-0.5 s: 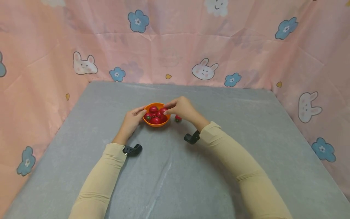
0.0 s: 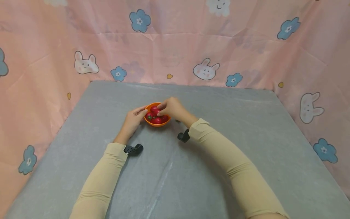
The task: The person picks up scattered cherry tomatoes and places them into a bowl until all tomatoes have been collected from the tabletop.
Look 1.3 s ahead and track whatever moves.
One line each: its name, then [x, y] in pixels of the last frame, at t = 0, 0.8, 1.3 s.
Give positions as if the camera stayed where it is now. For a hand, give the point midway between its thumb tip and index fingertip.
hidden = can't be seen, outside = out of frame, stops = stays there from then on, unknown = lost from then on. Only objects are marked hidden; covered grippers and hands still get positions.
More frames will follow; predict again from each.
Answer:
right hand: [162, 112] [182, 111] [182, 115]

